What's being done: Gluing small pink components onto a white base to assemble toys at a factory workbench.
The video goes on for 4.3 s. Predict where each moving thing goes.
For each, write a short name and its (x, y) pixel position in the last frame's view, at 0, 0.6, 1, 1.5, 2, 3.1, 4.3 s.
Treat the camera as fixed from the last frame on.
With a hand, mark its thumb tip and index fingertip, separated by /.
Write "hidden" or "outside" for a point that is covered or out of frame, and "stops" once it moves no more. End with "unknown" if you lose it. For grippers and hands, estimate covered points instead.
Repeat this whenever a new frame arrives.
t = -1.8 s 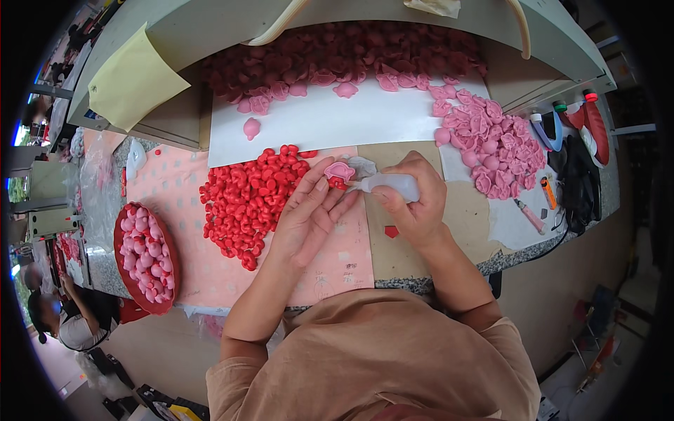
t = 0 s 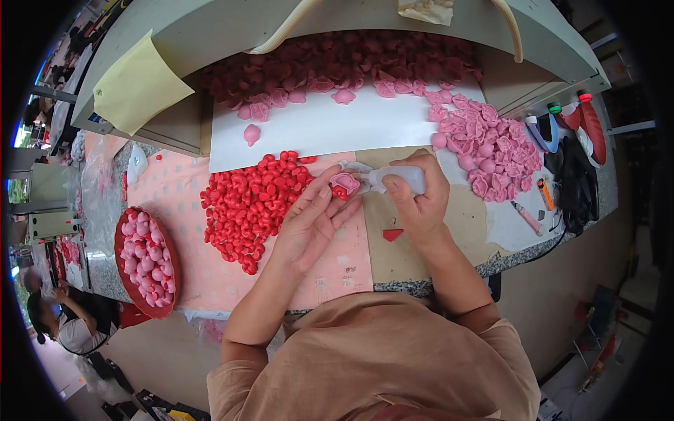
translucent glue bottle: (398, 179) (398, 179) (415, 168) (492, 171) (464, 127) (423, 162) (423, 181)
left hand: (323, 188)/(339, 169) (322, 186)/(337, 167) (318, 182)/(332, 163) (310, 183)/(330, 167) (308, 181)/(329, 165) (310, 181)/(332, 165) (315, 184)/(335, 168)
right hand: (381, 180)/(395, 169) (381, 178)/(395, 170) (408, 167)/(416, 157) (475, 165)/(479, 159) (453, 125)/(460, 115) (419, 162)/(427, 149) (425, 155)/(400, 145)

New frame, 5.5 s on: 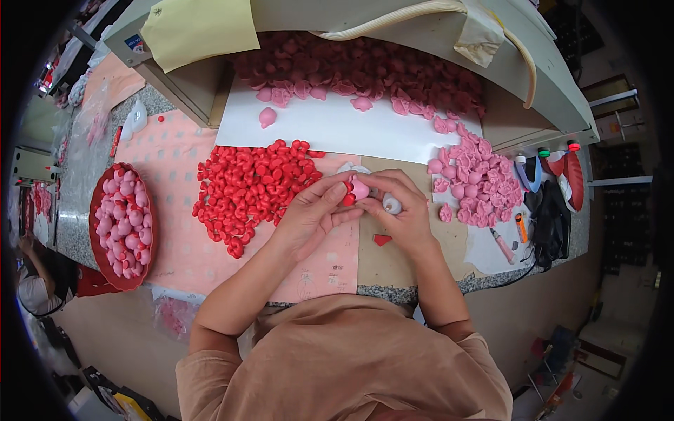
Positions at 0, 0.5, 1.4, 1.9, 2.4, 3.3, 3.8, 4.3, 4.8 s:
translucent glue bottle: (392, 204) (397, 202) (387, 213) (386, 209) (377, 206) (374, 209) (381, 207) (386, 194) (387, 202)
pink toy shell with red feet: (353, 193) (357, 196) (355, 203) (349, 199) (337, 197) (344, 196) (355, 195) (360, 182) (363, 191)
pink toy shell half: (360, 187) (363, 191) (360, 203) (352, 197) (340, 196) (347, 194) (357, 193) (362, 180) (364, 188)
left hand: (338, 185)/(352, 174) (342, 190)/(353, 180) (357, 212)/(358, 196) (335, 200)/(336, 193) (319, 201)/(317, 190) (327, 202)/(325, 192) (341, 199)/(340, 192) (344, 190)/(343, 181) (348, 199)/(348, 191)
right hand: (363, 206)/(363, 178) (367, 207)/(366, 181) (358, 219)/(365, 194) (350, 215)/(357, 187) (350, 210)/(352, 189) (339, 213)/(342, 182) (351, 206)/(352, 184) (355, 194)/(358, 170) (361, 203)/(363, 179)

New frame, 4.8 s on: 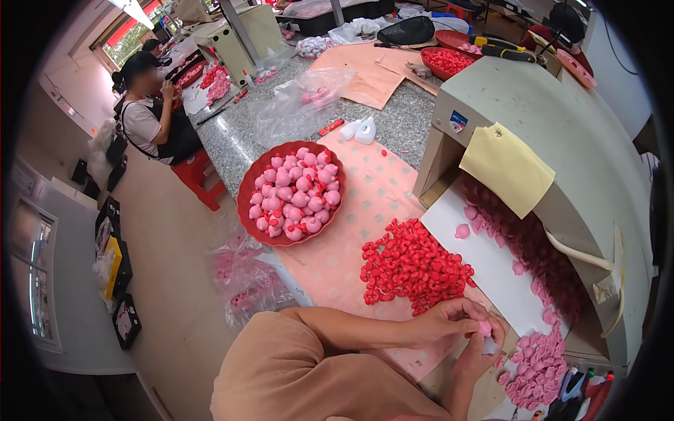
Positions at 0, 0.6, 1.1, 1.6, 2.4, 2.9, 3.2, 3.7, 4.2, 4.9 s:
pink toy shell with red feet: (483, 328) (483, 327) (486, 325) (484, 326) (478, 328) (475, 316) (480, 313) (476, 318) (480, 317) (475, 322)
left hand: (473, 327)/(476, 322) (473, 322)/(478, 319) (475, 321)/(482, 317) (475, 321)/(480, 318) (469, 323)/(474, 318) (471, 323)/(481, 305) (471, 324)/(483, 292) (468, 327)/(478, 302) (471, 323)/(487, 290) (463, 324)/(477, 313)
right hand: (477, 335)/(486, 320) (477, 332)/(485, 319) (479, 330)/(491, 316) (479, 332)/(490, 318) (467, 333)/(484, 319) (467, 327)/(484, 311) (479, 325)/(483, 306) (475, 328)/(482, 310) (473, 327)/(488, 312) (464, 332)/(486, 317)

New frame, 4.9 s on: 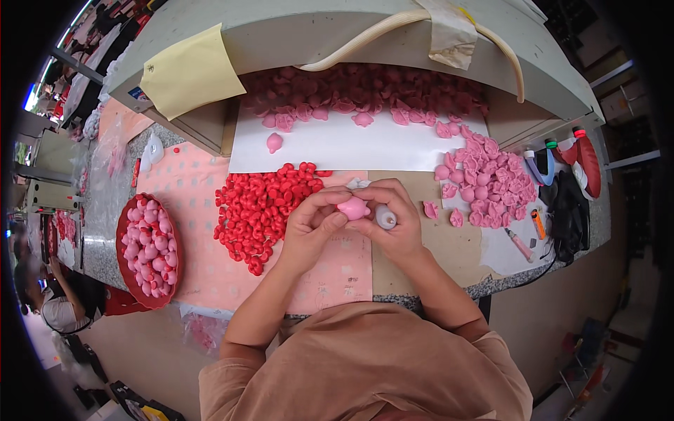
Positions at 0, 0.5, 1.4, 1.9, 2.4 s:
translucent glue bottle: (385, 218) (385, 221) (434, 208) (450, 238) (406, 253)
pink toy shell with red feet: (352, 208) (352, 212) (137, 241) hidden hidden
pink toy shell half: (354, 207) (354, 210) (139, 239) hidden hidden
left hand: (342, 221)/(344, 199) (344, 222)/(346, 203) (145, 236)/(131, 228) outside (323, 225)/(324, 208)
right hand: (353, 225)/(358, 195) (353, 228)/(358, 200) (433, 188)/(419, 176) (442, 224)/(435, 212) (388, 257)/(388, 235)

